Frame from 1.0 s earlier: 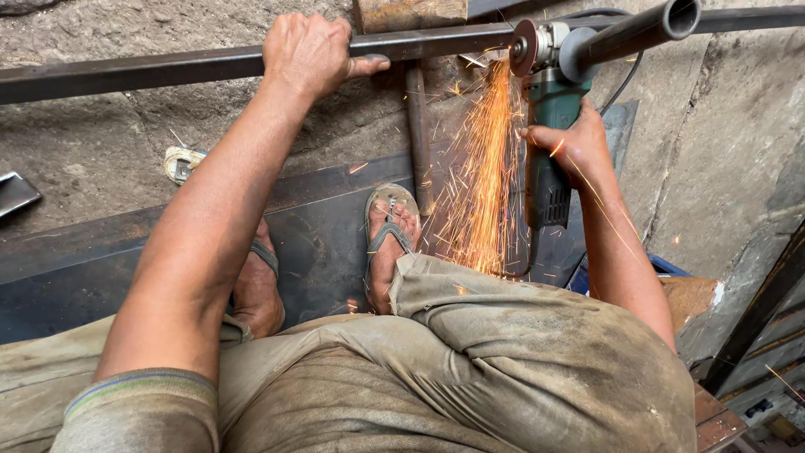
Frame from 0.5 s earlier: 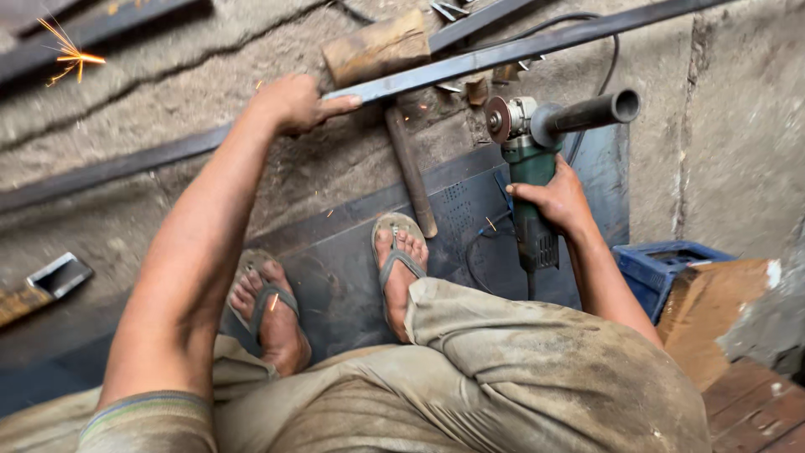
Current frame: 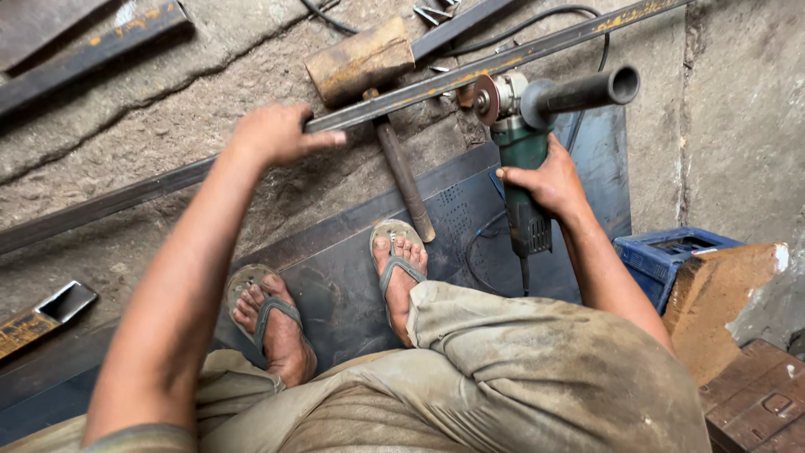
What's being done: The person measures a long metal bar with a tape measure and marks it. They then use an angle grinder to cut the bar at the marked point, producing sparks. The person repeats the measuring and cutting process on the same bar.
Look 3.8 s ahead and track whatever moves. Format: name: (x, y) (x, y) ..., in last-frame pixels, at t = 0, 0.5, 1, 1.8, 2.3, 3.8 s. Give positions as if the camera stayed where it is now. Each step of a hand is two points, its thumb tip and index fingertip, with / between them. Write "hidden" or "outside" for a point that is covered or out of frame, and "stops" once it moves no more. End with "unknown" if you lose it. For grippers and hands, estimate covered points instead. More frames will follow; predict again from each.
green angle grinder: (521, 151) (514, 151) (510, 143) (506, 138) (504, 136) (524, 152)
long dark metal bar: (208, 170) (212, 160) (209, 162) (216, 163) (220, 163) (186, 178)
right hand: (501, 174)/(527, 137) (497, 168)/(518, 134) (496, 164)/(518, 130) (497, 161)/(517, 130) (495, 157)/(517, 127) (516, 174)/(529, 146)

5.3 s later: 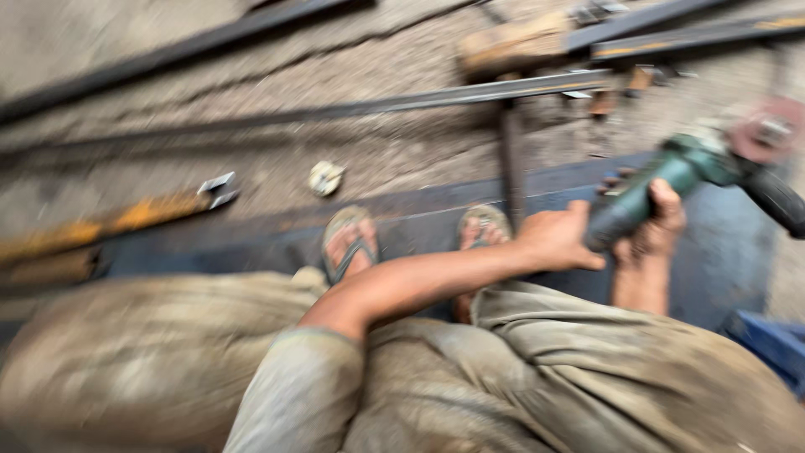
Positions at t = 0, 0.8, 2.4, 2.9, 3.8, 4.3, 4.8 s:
green angle grinder: (679, 170) (761, 195) (729, 236) (729, 236) (729, 236) hidden hidden
rusty square metal bar piece: (704, 35) (704, 35) outside hidden hidden hidden outside
small tape measure: (326, 177) (326, 177) hidden (331, 295) hidden hidden outside
left hand: (600, 264)/(575, 216) (286, 185)/(302, 157) (336, 235)/(335, 194) (364, 318)/(370, 276) unknown
right hand: (657, 189)/(639, 172) (721, 193)/(734, 201) outside outside unknown

